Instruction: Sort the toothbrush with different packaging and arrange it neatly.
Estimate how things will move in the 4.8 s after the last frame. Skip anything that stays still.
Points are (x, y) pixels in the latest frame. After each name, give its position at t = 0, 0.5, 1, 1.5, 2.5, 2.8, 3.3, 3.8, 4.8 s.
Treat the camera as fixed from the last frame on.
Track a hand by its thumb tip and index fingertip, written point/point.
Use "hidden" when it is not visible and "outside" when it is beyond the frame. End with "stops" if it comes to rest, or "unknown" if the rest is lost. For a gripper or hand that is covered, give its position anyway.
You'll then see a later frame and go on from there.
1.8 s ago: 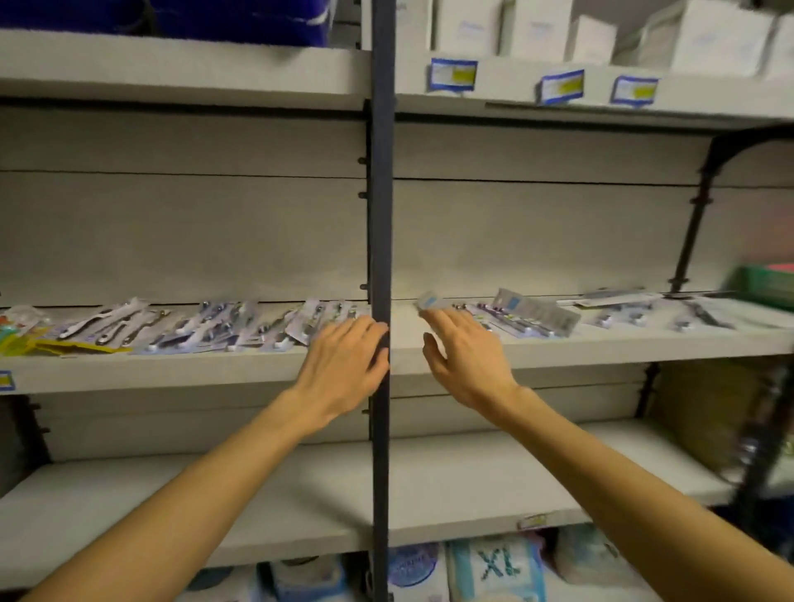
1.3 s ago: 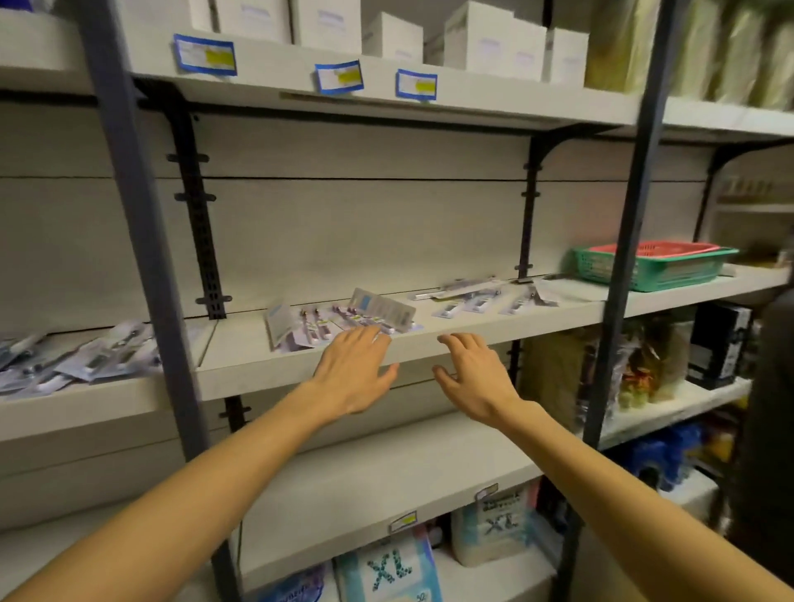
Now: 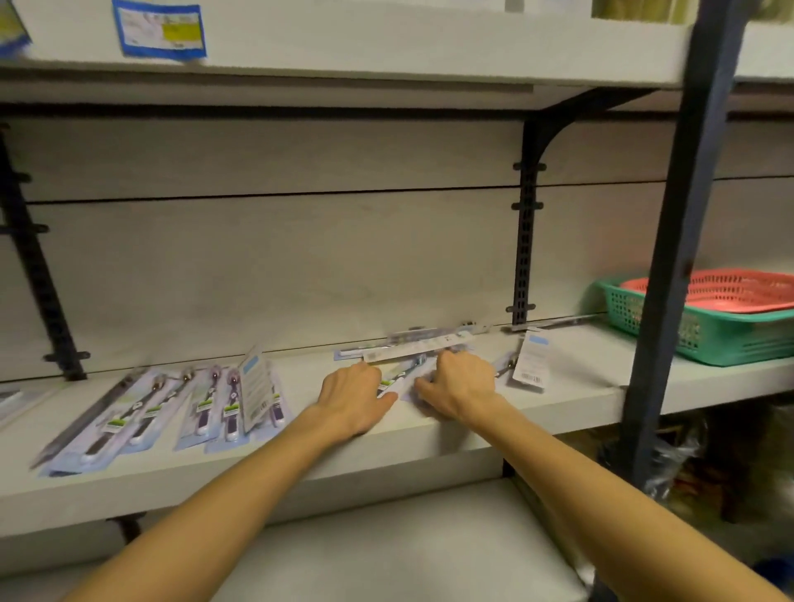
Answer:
dark toothbrush in pale blister pack: (397, 374) (395, 374) (378, 357) (306, 317) outside outside outside outside hidden
dark green toothbrush in pale blister pack: (429, 382) (429, 391) (447, 357) (420, 311) outside outside outside outside hidden
left hand: (394, 387)/(373, 389) (382, 373)/(366, 380) (348, 358)/(339, 360) (279, 363)/(270, 354) outside outside outside outside outside
right hand: (420, 375)/(442, 378) (436, 380)/(449, 382) (457, 335)/(449, 365) (382, 344)/(396, 339) outside outside outside outside outside

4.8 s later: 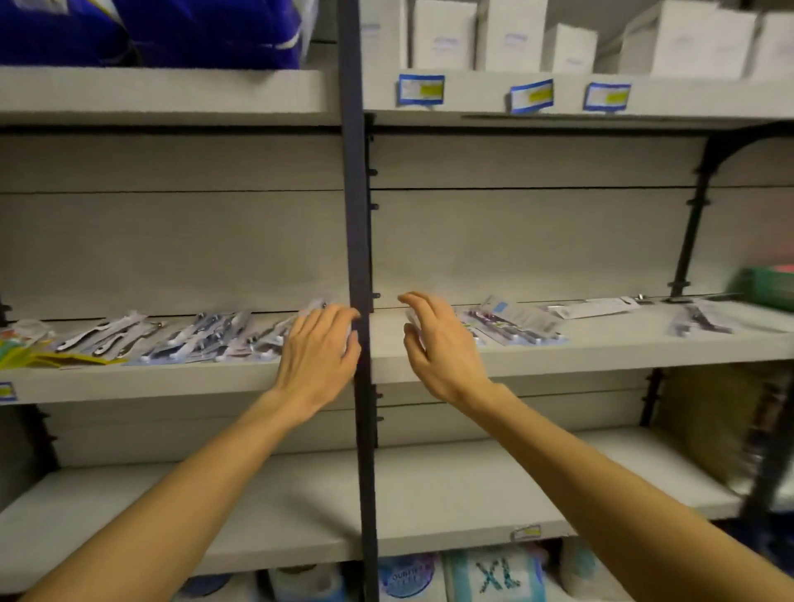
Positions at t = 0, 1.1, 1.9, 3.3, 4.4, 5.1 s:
brown toothbrush in lilac blister pack: (682, 324) (682, 324) (680, 323) (468, 316) hidden hidden
purple toothbrush in lilac blister pack: (711, 318) (711, 317) (728, 316) (529, 292) (523, 314) hidden
left hand: (353, 336)/(356, 321) (680, 326)/(664, 313) (706, 323)/(688, 326) (490, 309)/(480, 300) (522, 306)/(504, 303) (589, 305)/(572, 305)
right hand: (406, 326)/(402, 294) (708, 321)/(719, 306) (789, 304)/(779, 306) (556, 300)/(551, 289) (540, 319)/(533, 320) (639, 304)/(625, 288)

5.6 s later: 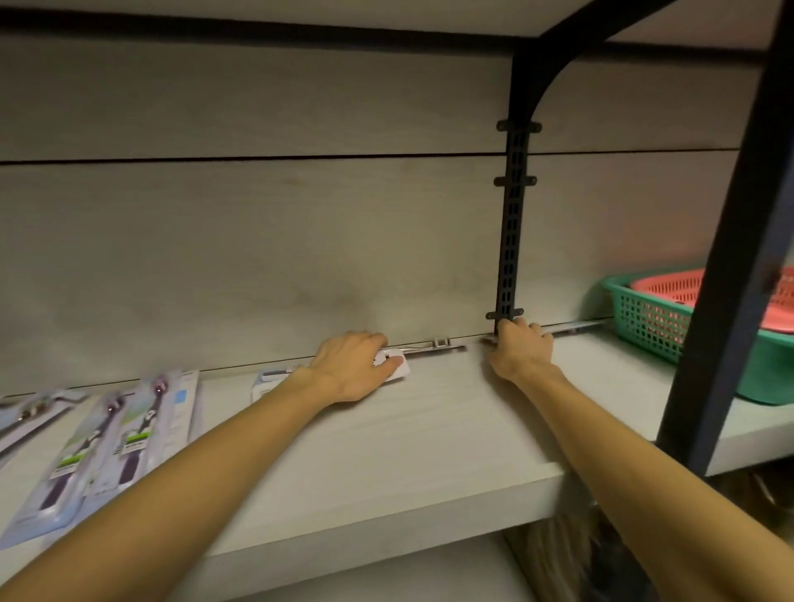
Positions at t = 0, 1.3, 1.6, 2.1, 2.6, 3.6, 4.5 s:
brown toothbrush in lilac blister pack: (419, 348) (404, 328) (366, 307) (330, 303) (189, 307) outside outside
purple toothbrush in lilac blister pack: (552, 331) (526, 292) (508, 301) (467, 291) (355, 271) (104, 435) (104, 416)
child's toothbrush in yellow and pink pack: (372, 369) (349, 415) (369, 392) (384, 421) (384, 421) (384, 421) (381, 413)
left hand: (397, 355)/(382, 350) (385, 344)/(383, 329) (356, 316)/(350, 319) (330, 302)/(323, 296) (196, 290)/(181, 279) outside (258, 382)/(272, 359)
right hand: (501, 351)/(503, 334) (542, 232)/(536, 225) (541, 254)/(534, 250) (493, 265)/(494, 266) (395, 259)/(399, 267) (78, 491)/(50, 483) (354, 410)/(387, 412)

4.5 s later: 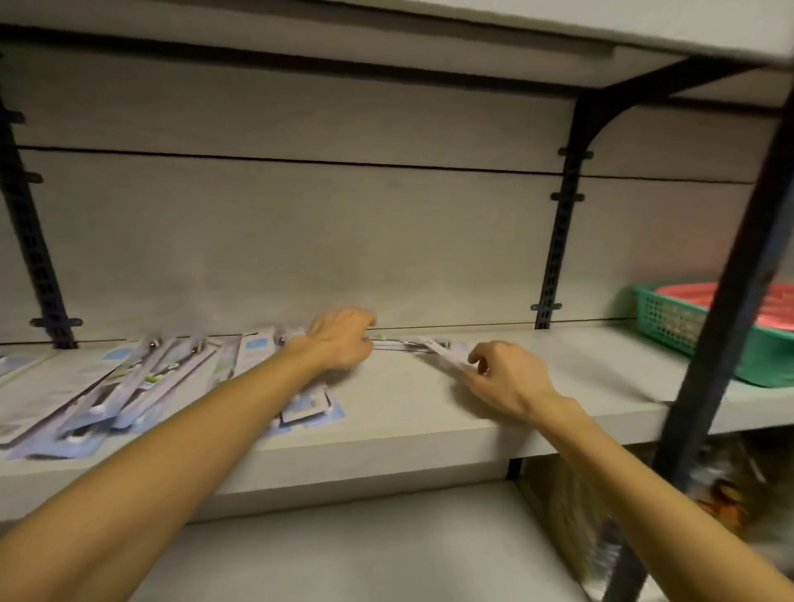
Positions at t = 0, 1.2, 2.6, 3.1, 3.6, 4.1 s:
child's toothbrush in yellow and pink pack: (465, 366) (475, 298) outside outside outside outside
black toothbrush in pale blister pack: (403, 344) (387, 269) outside outside hidden hidden
left hand: (366, 338)/(371, 323) (370, 304)/(353, 311) outside outside outside outside
right hand: (451, 360)/(469, 367) (470, 305)/(470, 295) outside outside outside outside

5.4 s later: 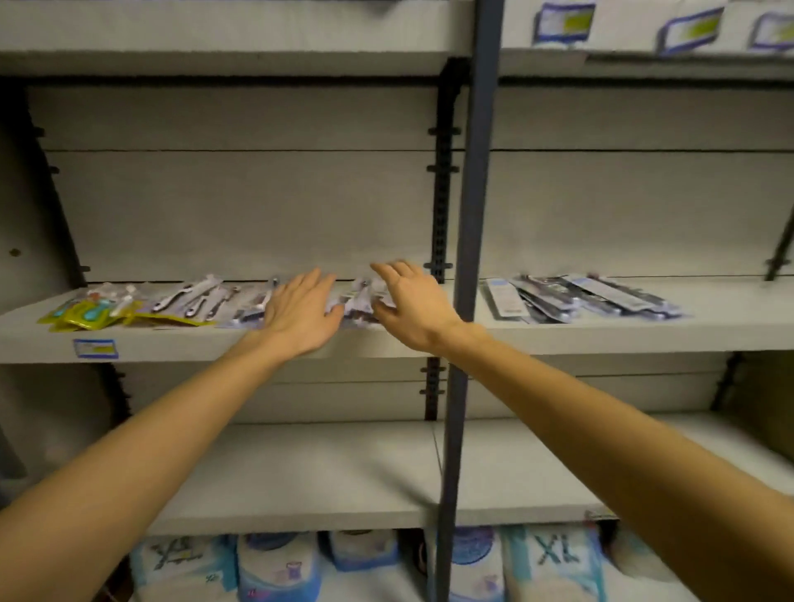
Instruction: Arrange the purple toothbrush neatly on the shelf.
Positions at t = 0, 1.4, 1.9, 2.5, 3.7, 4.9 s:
purple toothbrush in lilac blister pack: hidden (655, 302) (655, 298) (673, 297) (766, 278) outside
purple toothbrush in lilac blister pack: (614, 294) hidden (652, 293) (657, 296) (689, 274) (732, 302)
left hand: (339, 301)/(329, 275) (642, 284)/(625, 289) (624, 274)/(628, 273) (638, 270)/(636, 269) (677, 244)/(671, 239) (680, 282)/(660, 274)
right hand: (374, 300)/(376, 260) (665, 282)/(654, 274) (647, 280)/(638, 274) (647, 273)/(639, 274) (712, 268)/(703, 266) (691, 280)/(681, 278)

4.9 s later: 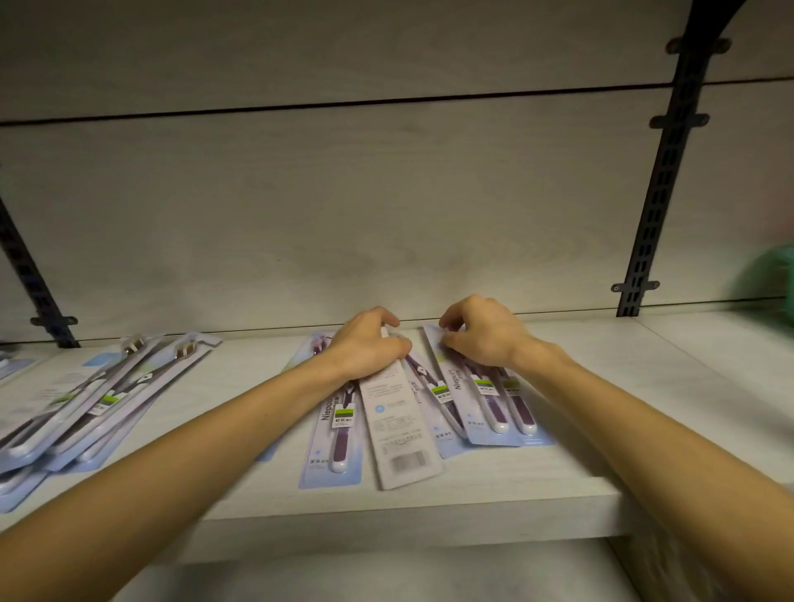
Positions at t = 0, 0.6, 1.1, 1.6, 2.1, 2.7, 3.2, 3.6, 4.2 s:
purple toothbrush in lilac blister pack: (514, 395) (514, 395) (514, 395) (514, 395) (530, 394) (526, 398) (504, 401) (500, 396) (506, 426)
purple toothbrush in lilac blister pack: (478, 387) (496, 393) (498, 393) (495, 394) (489, 390) (479, 383) (462, 393) (465, 393) (467, 418)
purple toothbrush in lilac blister pack: (295, 379) (295, 379) (295, 379) (295, 379) (295, 379) (295, 379) (295, 379) (295, 379) (268, 417)
purple toothbrush in lilac blister pack: (397, 416) (400, 406) (373, 405) (377, 398) (389, 403) (391, 401) (394, 403) (397, 412) (391, 417)
purple toothbrush in lilac blister pack: (437, 395) (437, 395) (437, 395) (437, 395) (442, 395) (431, 394) (431, 398) (436, 408) (432, 414)
left hand: (408, 344)/(400, 323) (382, 334)/(397, 304) (419, 338)/(398, 316) (384, 340)/(399, 319) (434, 341)/(415, 329) (423, 330)/(420, 328) (439, 333)/(431, 328) (445, 340)/(438, 323) (345, 342)/(335, 321)
right hand: (445, 335)/(442, 327) (453, 326)/(454, 319) (454, 333)/(452, 325) (447, 335)/(444, 330) (456, 338)/(448, 327) (453, 328)/(449, 323) (453, 331)/(446, 320) (473, 331)/(455, 320) (393, 346)/(405, 329)

